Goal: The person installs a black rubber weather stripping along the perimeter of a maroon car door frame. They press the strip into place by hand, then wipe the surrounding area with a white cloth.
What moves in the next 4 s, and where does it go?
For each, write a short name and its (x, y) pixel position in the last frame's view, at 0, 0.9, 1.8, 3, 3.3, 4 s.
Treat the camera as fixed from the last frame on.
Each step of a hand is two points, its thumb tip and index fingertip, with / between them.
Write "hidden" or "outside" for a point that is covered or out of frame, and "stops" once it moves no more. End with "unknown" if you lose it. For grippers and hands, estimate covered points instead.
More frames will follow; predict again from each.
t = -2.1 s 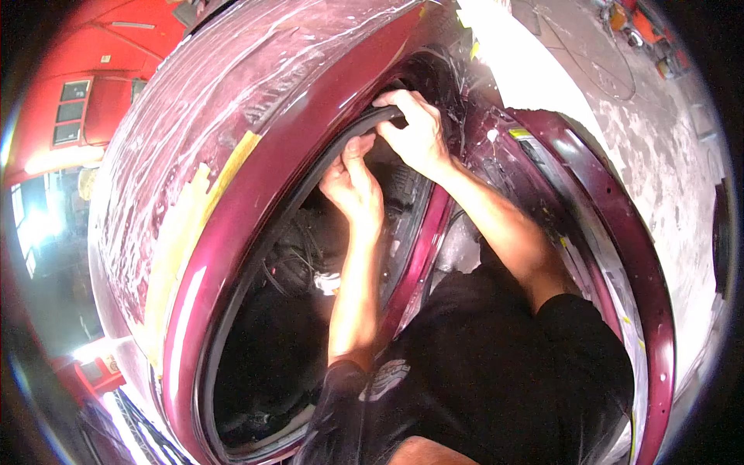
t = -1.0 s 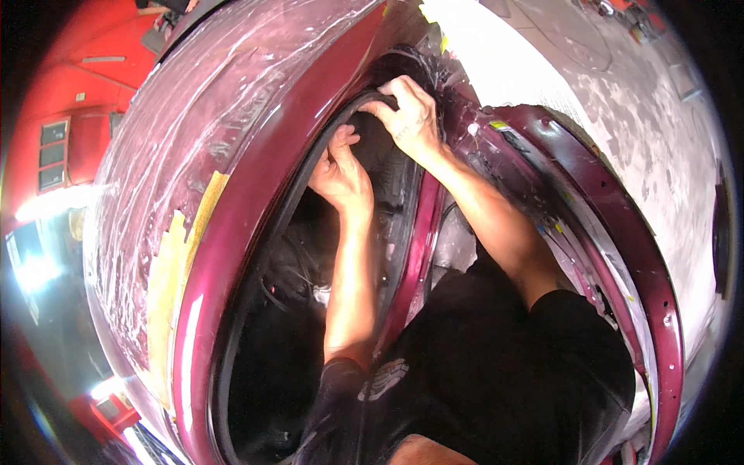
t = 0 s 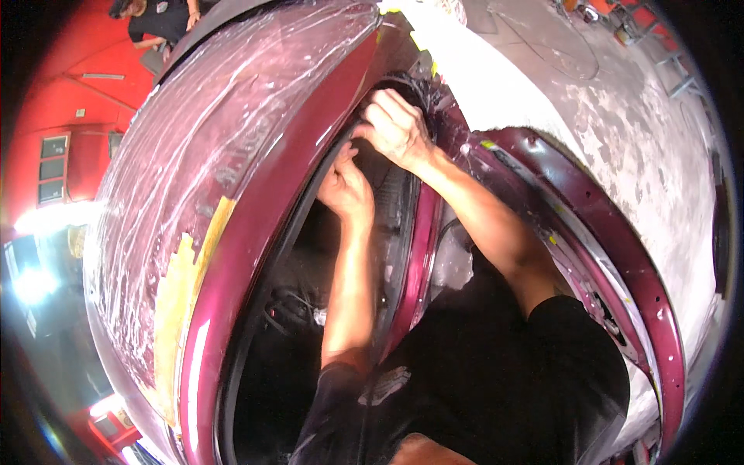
black rubber weather strip: (328, 160) (295, 204) (267, 244) (249, 306) (251, 294) (268, 261)
left hand: (336, 141)/(347, 139) (326, 169)/(331, 154) (394, 263)/(395, 260) (282, 313)/(289, 286) (251, 307)/(269, 277) (290, 251)/(305, 235)
right hand: (357, 131)/(371, 117) (350, 130)/(357, 75) (401, 170)/(403, 130) (319, 240)/(317, 255) (295, 211)/(294, 231) (341, 156)/(326, 182)

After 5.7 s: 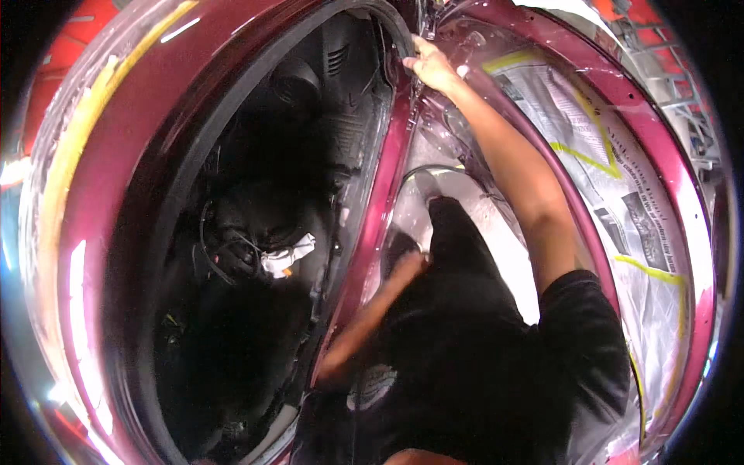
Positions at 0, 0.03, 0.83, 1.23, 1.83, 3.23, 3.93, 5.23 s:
black rubber weather strip: (209, 134) (211, 132) (329, 390) (329, 390) (329, 390) (321, 411) (308, 445) (334, 416)
left hand: (421, 251)/(425, 251) (423, 263)/(425, 264) (381, 287)/(381, 283) (388, 292)/(388, 292) (373, 328)/(368, 326) (334, 346)/(331, 343) (310, 382)/(303, 377) (340, 352)/(334, 344)
right hand: (405, 55)/(408, 32) (402, 56)/(406, 35) (407, 145)/(401, 136) (440, 240)/(438, 233) (496, 233)/(496, 231) (463, 258)/(460, 253) (462, 240)/(452, 236) (416, 285)/(402, 273)

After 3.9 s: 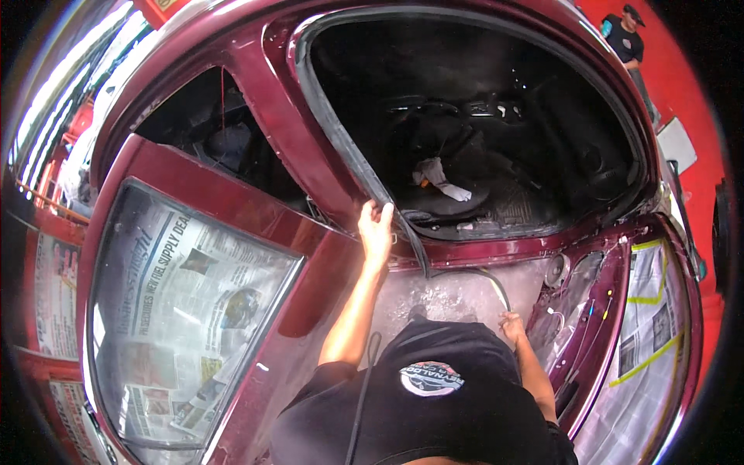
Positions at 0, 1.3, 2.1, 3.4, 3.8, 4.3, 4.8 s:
black rubber weather strip: (378, 192) (426, 225) (481, 257) (546, 318) (491, 286) (459, 308) (479, 318)
left hand: (391, 206)/(385, 199) (427, 235)/(422, 229) (446, 280)/(448, 259) (546, 327)/(544, 337) (511, 305)/(506, 312) (480, 383)/(492, 373) (493, 396)/(497, 389)
right hand: (504, 322)/(500, 315) (474, 295)/(475, 280) (485, 299)/(485, 291) (500, 385)/(510, 378) (478, 428)/(486, 425) (491, 400)/(496, 395) (494, 410)/(498, 403)

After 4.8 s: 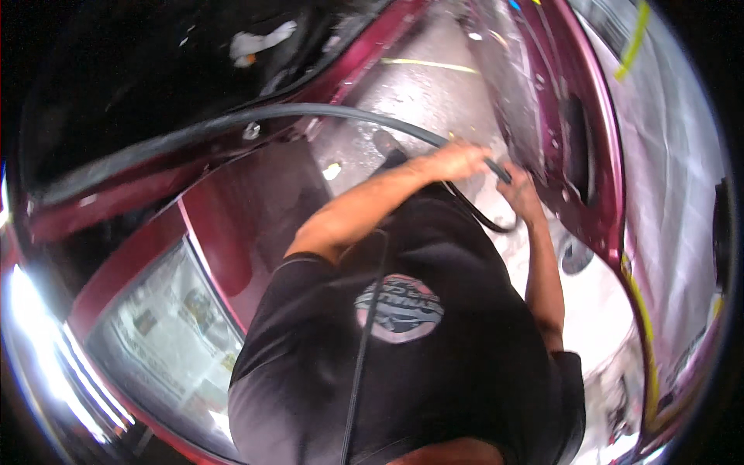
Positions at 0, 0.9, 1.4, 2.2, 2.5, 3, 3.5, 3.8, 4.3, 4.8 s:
black rubber weather strip: (360, 115) outside (312, 56) (338, 20) (335, 19) (323, 26) (302, 48) (323, 29) (328, 29) (293, 68)
left hand: (485, 168)/(484, 157) (390, 13)/(389, 12) (333, 87)/(326, 79) (222, 130)/(239, 137) (221, 133)/(242, 139) (224, 134)/(243, 141) (226, 128)/(242, 137) (225, 132)/(239, 142) (224, 128)/(240, 134) (231, 113)/(246, 119)
right hand: (502, 181)/(502, 170) (599, 148)/(613, 127) outside outside outside outside outside outside outside outside

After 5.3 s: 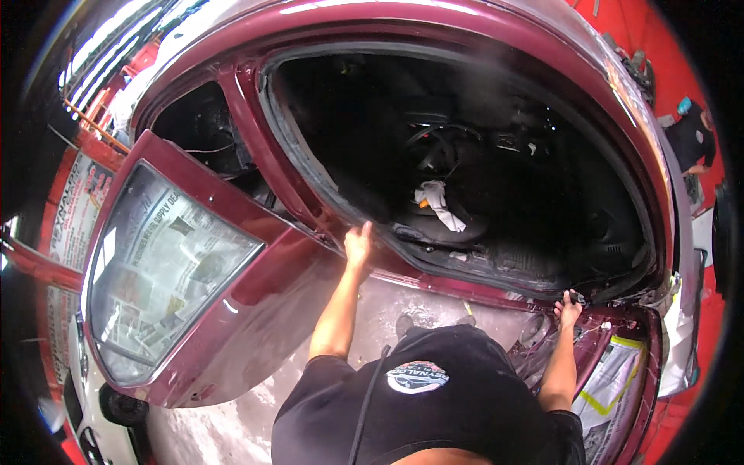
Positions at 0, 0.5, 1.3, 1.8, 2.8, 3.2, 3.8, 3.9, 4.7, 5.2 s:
black rubber weather strip: (416, 264) (407, 261) (396, 251) (401, 258) (423, 255) (454, 252) (444, 248) (440, 247) (434, 248) (435, 251)
left hand: (368, 223)/(365, 232) (376, 220)/(367, 233) (359, 205)/(347, 221) (356, 200)/(345, 218) (349, 208)/(340, 224) (346, 208)/(340, 226) stops
right hand: (566, 290)/(569, 288) (566, 291)/(568, 290) (566, 286)/(568, 276) (567, 265)/(570, 264) (579, 269)/(580, 273) (593, 266)/(593, 271) (574, 280)/(575, 279) (571, 282)/(572, 282) (564, 296)/(563, 306) (562, 298)/(564, 299)

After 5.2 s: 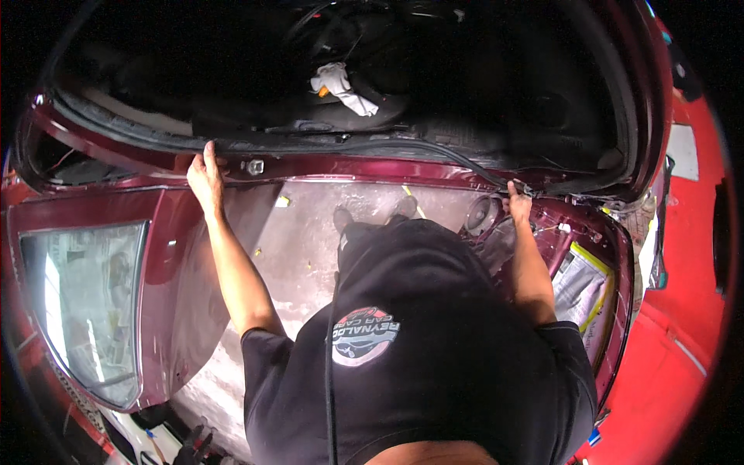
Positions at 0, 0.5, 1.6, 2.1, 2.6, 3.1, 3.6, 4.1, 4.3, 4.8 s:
black rubber weather strip: (337, 150) (353, 151) (336, 141) (295, 150) (277, 178) (275, 177) (305, 163) (221, 138) (232, 137) (232, 132)
left hand: (210, 143)/(215, 159) (206, 143)/(213, 155) (211, 143)/(217, 164) (169, 132)/(165, 157) (180, 138)/(180, 159) (383, 122)/(368, 100) (290, 220)/(295, 215) (258, 144)/(248, 149) (263, 141)/(255, 147) (264, 140)/(261, 144)
right hand: (509, 182)/(511, 182) (518, 171)/(517, 180) (521, 164)/(522, 172) (529, 136)/(534, 129) (425, 59)/(426, 44) (352, 72)/(337, 59) (446, 77)/(440, 64) (195, 135)/(197, 116) (196, 130)/(204, 112) (195, 120)/(201, 108)

